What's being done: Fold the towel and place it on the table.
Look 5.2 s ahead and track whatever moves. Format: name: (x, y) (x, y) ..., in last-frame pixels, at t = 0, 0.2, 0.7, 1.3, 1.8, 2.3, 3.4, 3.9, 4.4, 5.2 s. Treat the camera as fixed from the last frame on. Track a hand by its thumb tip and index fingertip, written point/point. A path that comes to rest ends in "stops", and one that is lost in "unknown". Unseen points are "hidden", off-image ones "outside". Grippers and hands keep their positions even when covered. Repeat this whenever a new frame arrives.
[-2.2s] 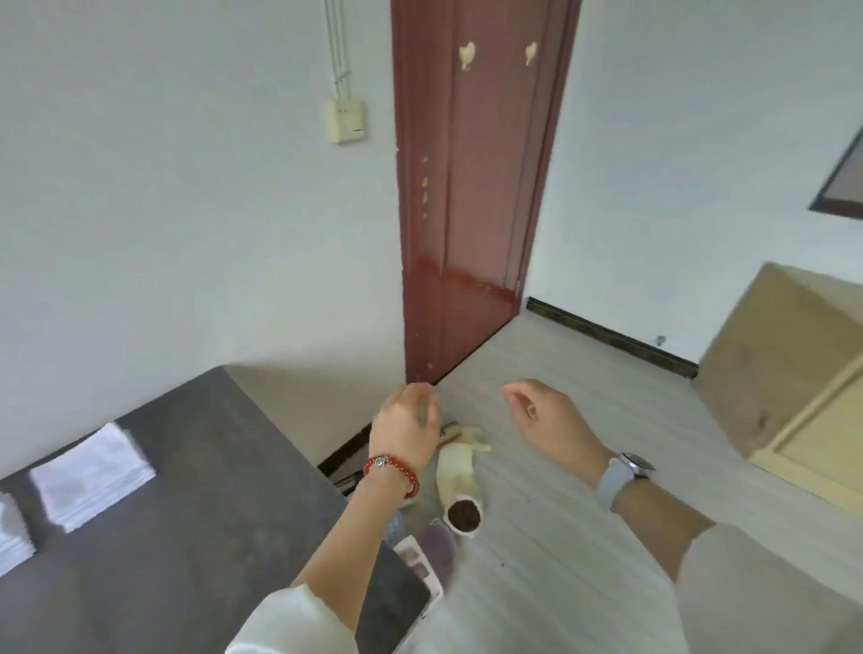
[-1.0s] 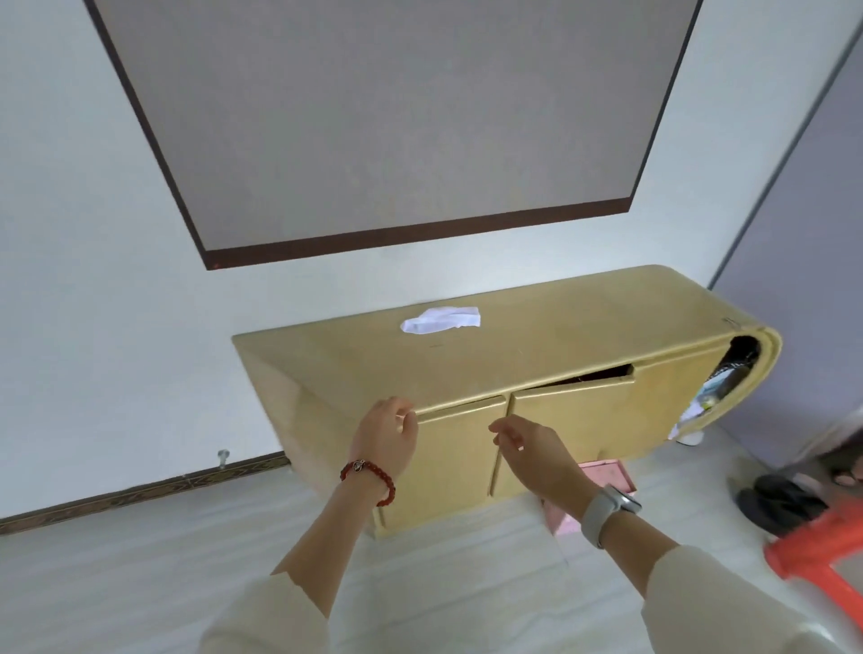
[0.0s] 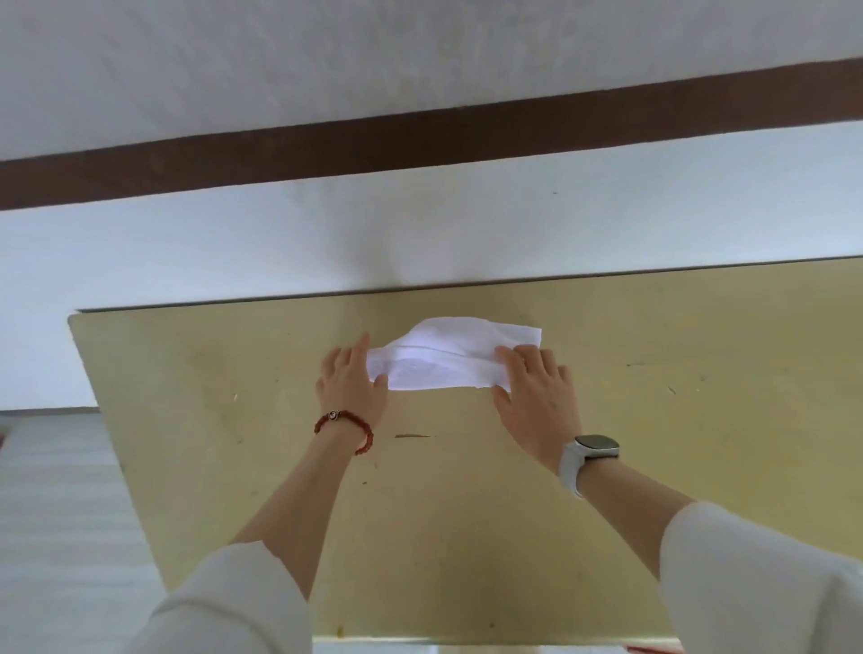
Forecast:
white towel: (449, 355) (444, 358) (448, 374) (453, 399) (450, 397) (452, 238) (494, 465) (495, 440) (492, 439) (488, 441)
left hand: (376, 370)/(362, 332) (363, 364)/(369, 360) (338, 345)/(345, 355) (444, 305)/(458, 277) (407, 221)/(405, 213) (270, 157)/(280, 154) (380, 442)/(389, 460) (386, 390)/(393, 396) (392, 389)/(392, 401) (445, 391)/(451, 394)
right hand: (504, 401)/(505, 367) (510, 370)/(510, 374) (585, 240)/(567, 237) (460, 288)/(465, 263) (509, 365)/(508, 388) (656, 174)/(623, 171) (606, 442)/(599, 445) (589, 381)/(585, 383) (590, 387)/(585, 388) (504, 389)/(498, 392)

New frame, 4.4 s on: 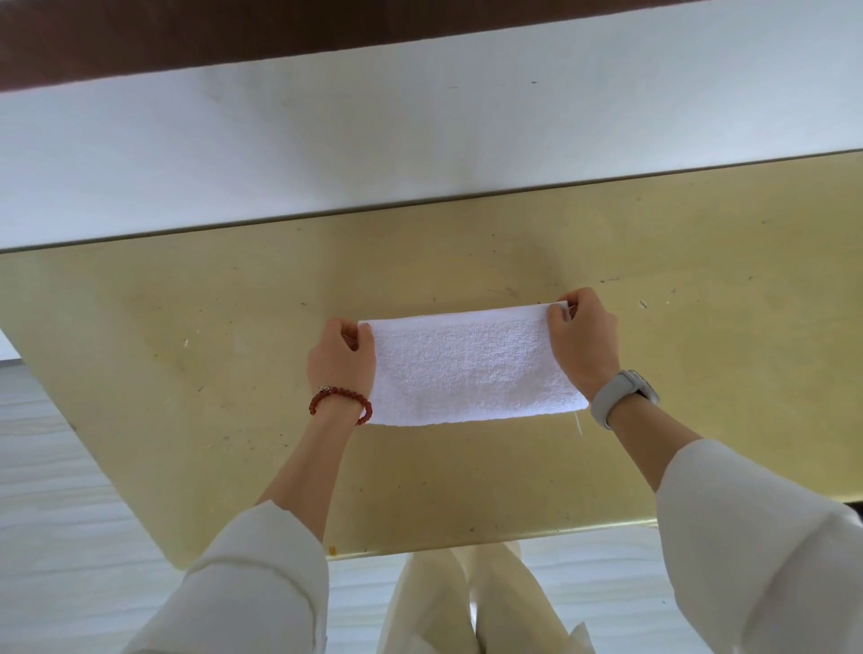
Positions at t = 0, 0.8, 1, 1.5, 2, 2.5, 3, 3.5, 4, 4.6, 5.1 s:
white towel: (467, 365) (462, 368) (459, 367) (475, 365) (410, 375) (406, 371) (401, 368) (411, 397) (393, 366) (386, 361) (383, 359)
left hand: (358, 323)/(359, 335) (416, 321)/(422, 323) (412, 315)/(420, 321) (435, 357)/(444, 357) (376, 366)/(372, 340) (425, 472)/(425, 478) (452, 489)/(435, 473) (412, 446)/(413, 451) (329, 348)/(336, 353) (323, 345)/(311, 352) (371, 379)/(337, 346)
right hand: (563, 306)/(558, 308) (477, 314)/(470, 317) (477, 310)/(473, 318) (548, 319)/(531, 318) (517, 444)/(496, 435) (528, 431)/(509, 434) (506, 430)/(506, 426) (514, 419)/(514, 415) (412, 304)/(413, 309) (410, 294)/(426, 297) (401, 344)/(406, 308)

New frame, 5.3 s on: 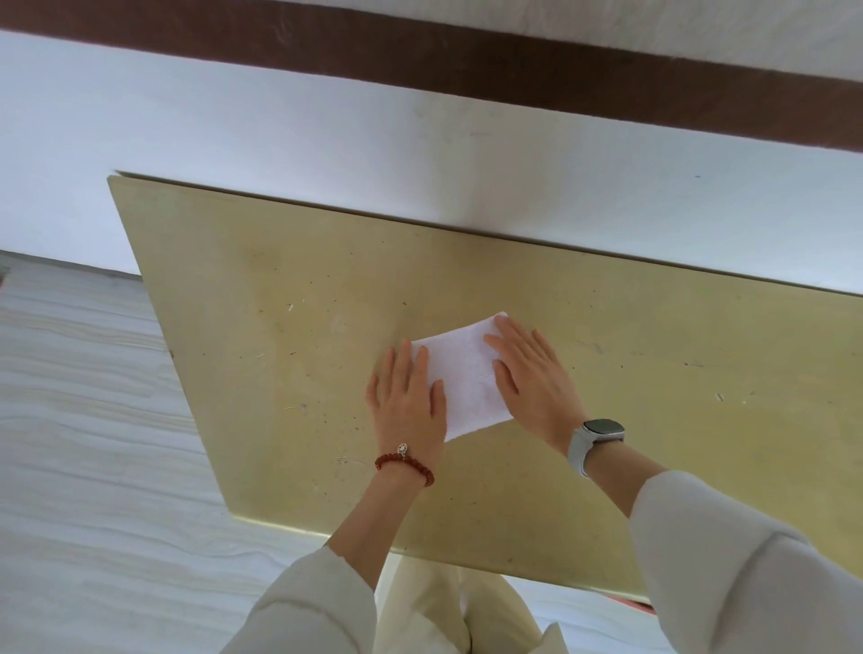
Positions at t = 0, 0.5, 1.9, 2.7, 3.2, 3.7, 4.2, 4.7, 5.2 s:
left hand: (434, 378)/(419, 349) (422, 370)/(429, 383) unknown
right hand: (500, 355)/(490, 335) (513, 349)/(523, 358) unknown

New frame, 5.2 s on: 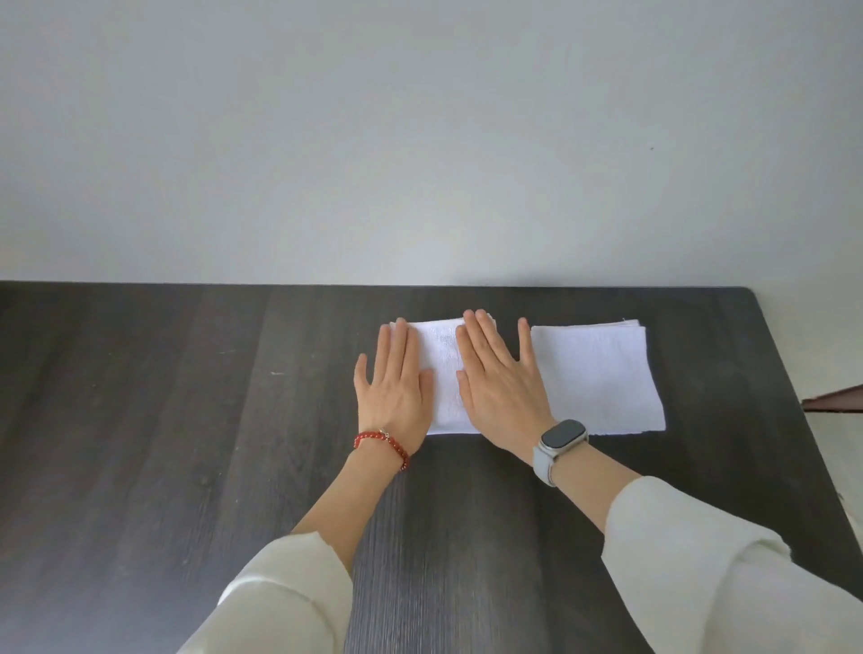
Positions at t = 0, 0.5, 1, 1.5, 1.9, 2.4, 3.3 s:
white towel: (442, 375) (446, 375) (453, 373) (467, 375) (461, 351) (465, 306) (465, 306)
stack of folded white towels: hidden hidden (455, 425) (471, 431) (459, 403) (463, 354) (465, 356)
stack of folded white towels: (596, 378) (596, 378) (577, 375) (580, 375) (572, 358) (571, 314) (571, 316)
left hand: (420, 362)/(411, 325) (409, 365)/(379, 332) (435, 370)/(407, 345) (459, 448)/(453, 432) (482, 454)/(478, 415) (484, 388)/(482, 357) (420, 326)/(428, 323)
right hand: (464, 372)/(469, 338) (546, 353)/(539, 324) (630, 369)/(620, 359) (604, 429)/(583, 419) (552, 426)/(541, 403) (553, 372)/(542, 360) (629, 325)/(599, 328)

